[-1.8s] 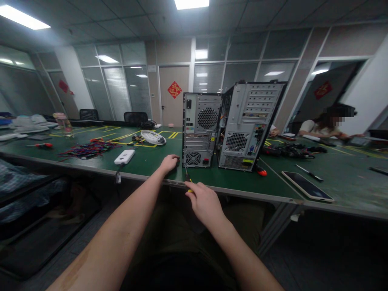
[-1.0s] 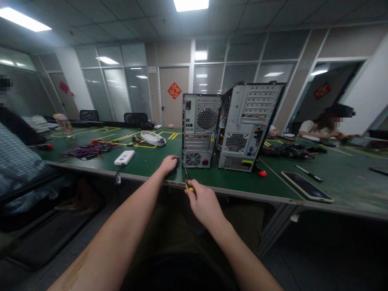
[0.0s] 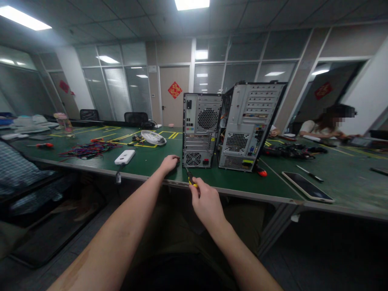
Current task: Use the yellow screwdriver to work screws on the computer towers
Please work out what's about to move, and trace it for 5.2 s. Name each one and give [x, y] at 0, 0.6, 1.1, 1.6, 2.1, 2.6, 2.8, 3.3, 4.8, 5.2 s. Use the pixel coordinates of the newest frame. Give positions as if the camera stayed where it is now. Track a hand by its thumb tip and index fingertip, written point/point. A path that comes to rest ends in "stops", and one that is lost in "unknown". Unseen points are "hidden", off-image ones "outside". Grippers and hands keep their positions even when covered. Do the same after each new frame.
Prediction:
right hand: [192, 186]/[190, 181] [193, 184]/[190, 180] [193, 184]/[190, 180] [193, 184]/[191, 179] [193, 185]/[191, 179] [193, 185]/[191, 179] [194, 185]/[191, 179] [194, 186]/[191, 179] [190, 188]/[193, 187] [185, 191]/[184, 186]

